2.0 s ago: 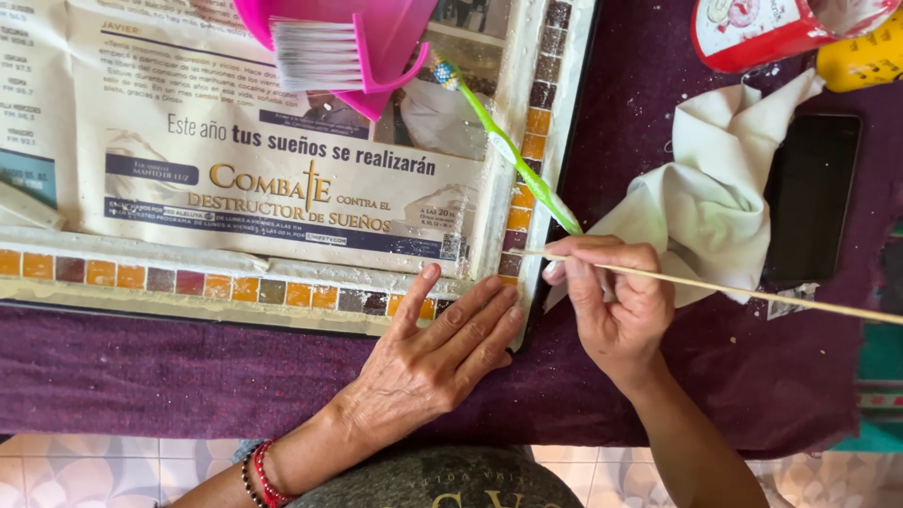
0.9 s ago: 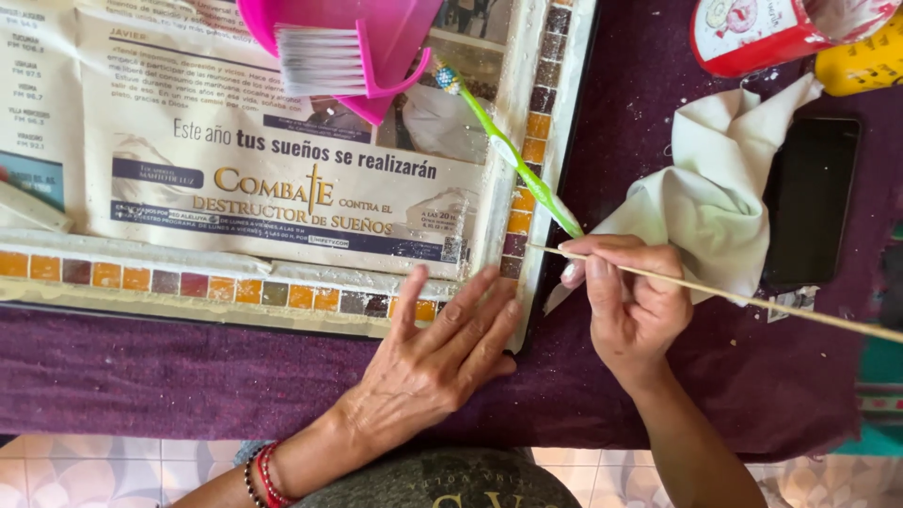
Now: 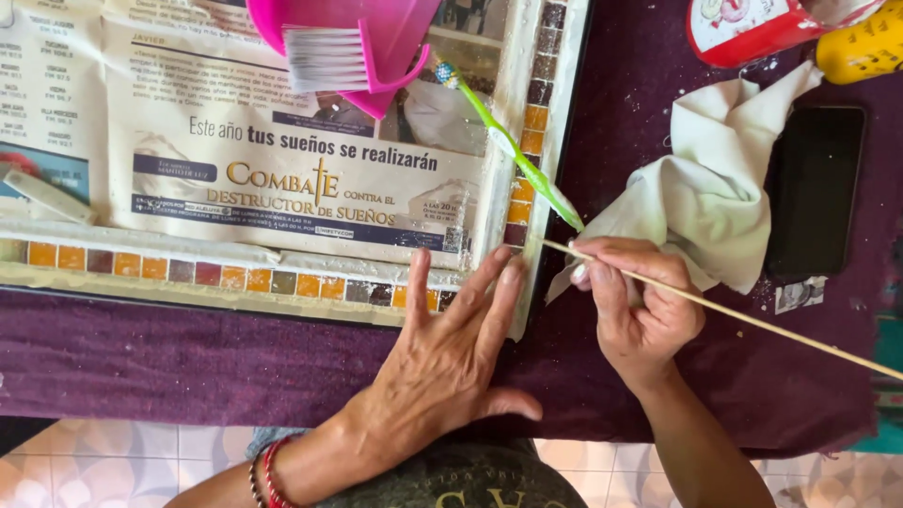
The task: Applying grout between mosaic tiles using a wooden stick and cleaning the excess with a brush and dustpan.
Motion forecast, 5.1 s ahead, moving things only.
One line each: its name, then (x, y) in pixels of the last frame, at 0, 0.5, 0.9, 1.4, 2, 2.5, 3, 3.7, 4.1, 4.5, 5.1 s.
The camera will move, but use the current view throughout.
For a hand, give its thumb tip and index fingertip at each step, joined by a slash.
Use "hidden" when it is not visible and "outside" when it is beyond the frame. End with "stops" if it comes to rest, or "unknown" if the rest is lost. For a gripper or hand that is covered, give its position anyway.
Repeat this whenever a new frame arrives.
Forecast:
thin wooden stick: (727, 310) (719, 322) (721, 344) (718, 354) (721, 340) (715, 312) (729, 311) (668, 377) (599, 263) (663, 321) (687, 360)
green toothbrush: (509, 145) (509, 145) (509, 145) (509, 145) (509, 145) (509, 145) (509, 145) (509, 145) (503, 143) (563, 159) (617, 168)
left hand: (552, 415)/(513, 268) (547, 399)/(482, 273) (542, 387)/(493, 288) (541, 384)/(494, 283) (541, 384)/(494, 282) (541, 383)/(498, 285) (559, 387)/(506, 254) (578, 380)/(521, 231) (580, 369)/(530, 198) (561, 401)/(517, 235) (567, 384)/(514, 213)
right hand: (596, 265)/(606, 261) (577, 274)/(581, 271) (570, 281)/(570, 280) (572, 285)/(576, 291) (564, 279)/(566, 286) (574, 265)/(579, 271) (592, 253)/(591, 257) (567, 264)/(570, 245) (552, 213)/(559, 172) (627, 209)/(643, 178) (680, 248)/(705, 216)

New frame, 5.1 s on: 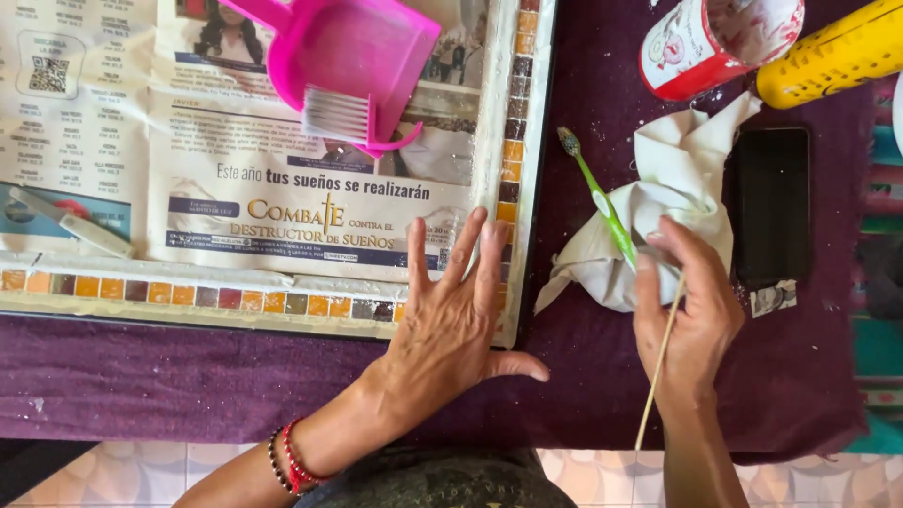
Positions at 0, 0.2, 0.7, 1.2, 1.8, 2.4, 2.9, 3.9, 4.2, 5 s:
thin wooden stick: (662, 353) (640, 355) (717, 327) (696, 233) (693, 225) (681, 226) (680, 229) (621, 302) (602, 247) (611, 245)
left hand: (556, 381)/(497, 227) (572, 335)/(511, 181) (561, 367)/(500, 214) (542, 369)/(490, 250) (540, 366)/(502, 255) stops
right hand: (647, 253)/(664, 222) (661, 257)/(672, 215) (649, 260)/(644, 212) (556, 208)/(560, 197) (551, 204)/(554, 199) (543, 207)/(545, 201) (549, 202)/(552, 193) (534, 210)/(535, 200) (524, 175)/(525, 163) (527, 183)/(526, 176)

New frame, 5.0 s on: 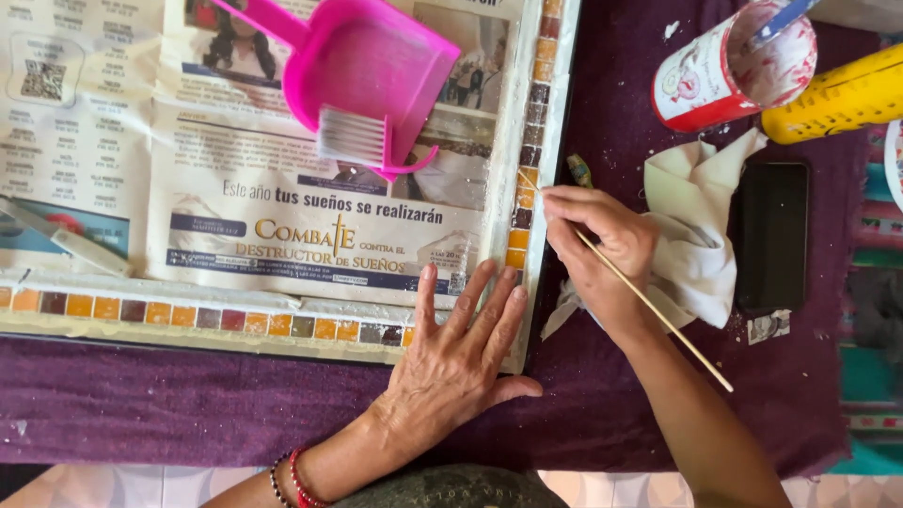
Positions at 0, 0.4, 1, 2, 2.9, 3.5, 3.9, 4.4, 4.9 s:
thin wooden stick: (626, 281) (640, 310) (640, 284) (639, 277) (614, 301) (617, 311) (613, 318) (606, 322) (609, 329)
right hand: (542, 214)/(543, 207) (551, 233)/(553, 221) (541, 219)/(548, 212) (554, 210)/(556, 208) (550, 216)/(549, 213) (557, 220)/(550, 219) (553, 216)/(548, 217) (553, 219)/(546, 219) (548, 229)/(543, 226)

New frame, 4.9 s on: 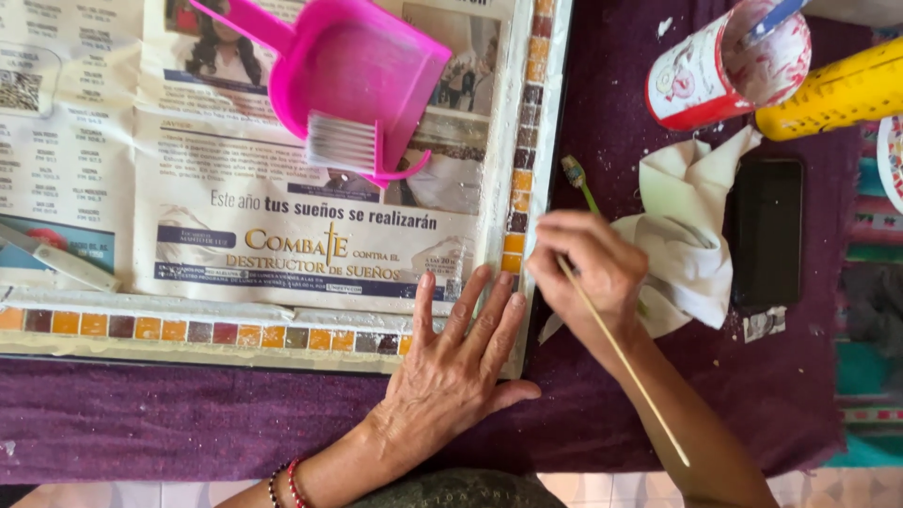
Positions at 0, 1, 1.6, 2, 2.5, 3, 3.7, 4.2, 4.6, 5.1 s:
thin wooden stick: (607, 333) (596, 336) (595, 334) (619, 333) (631, 321) (680, 218) (676, 192) (675, 177) (665, 210) (649, 213)
right hand: (544, 231)/(539, 229) (541, 237)/(537, 237) (539, 238)/(533, 239) (540, 242)/(538, 245) (546, 235)/(540, 237) (572, 153)/(571, 156) (567, 127)/(564, 125) (572, 120)/(568, 123) (567, 149)/(561, 150) (559, 142)/(557, 143)

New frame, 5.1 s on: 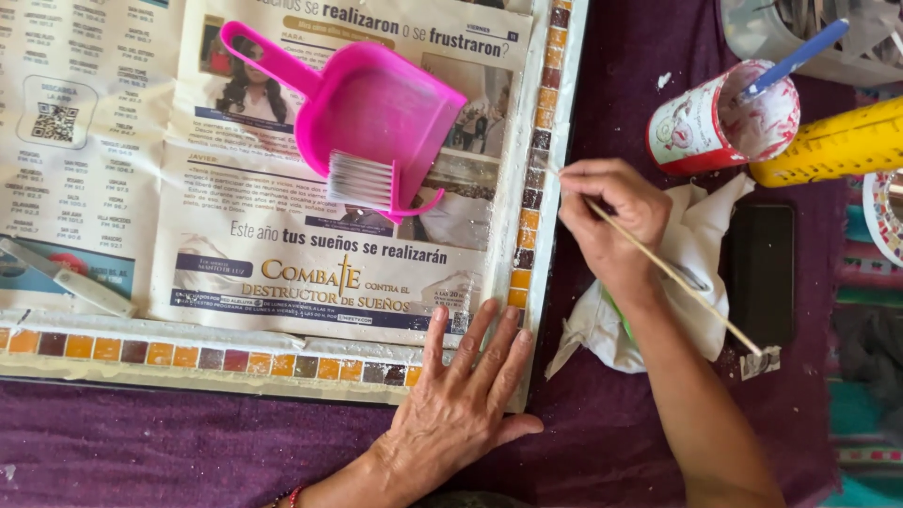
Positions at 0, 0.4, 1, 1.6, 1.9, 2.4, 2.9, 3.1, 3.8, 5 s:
thin wooden stick: (649, 255) (646, 263) (661, 275) (671, 280) (659, 281) (659, 215) outside outside outside (574, 137)
mosaic-tiled frame covered with newspaper: (206, 130) (206, 130) (206, 130) (206, 130) (206, 130) (206, 130) (206, 130) (232, 149) (262, 92) (304, 57)
left hand: (549, 424)/(527, 335) (549, 426)/(527, 335) (549, 424)/(528, 334) (550, 424)/(529, 334) (549, 424)/(529, 335) (518, 423)/(502, 370) (230, 468)/(133, 421) (260, 452)/(238, 398) (129, 355)/(124, 344) outside
right hand: (564, 184)/(563, 185) (560, 189)/(560, 187) (568, 200)/(565, 200) (574, 206)/(572, 207) (565, 207)/(564, 207) (616, 109)/(594, 92) outside outside outside (552, 129)/(549, 161)

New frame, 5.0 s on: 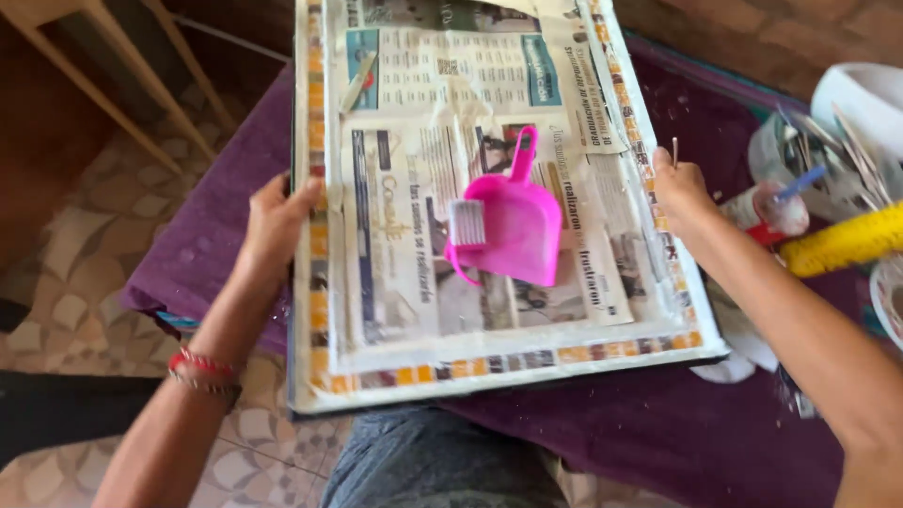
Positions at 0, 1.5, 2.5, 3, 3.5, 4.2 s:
thin wooden stick: (674, 155) (641, 99) outside outside outside hidden
mosaic-tiled frame covered with newspaper: (473, 148) (432, 160) (444, 167) (443, 162) (450, 163) (450, 169)
left hand: (326, 185)/(322, 178) (286, 180)/(282, 200) (304, 167)/(311, 196) (307, 168)/(317, 191) (308, 168)/(326, 188) (301, 176)/(289, 208)
right hand: (661, 151)/(654, 179) (666, 54)/(663, 68) outside outside outside outside

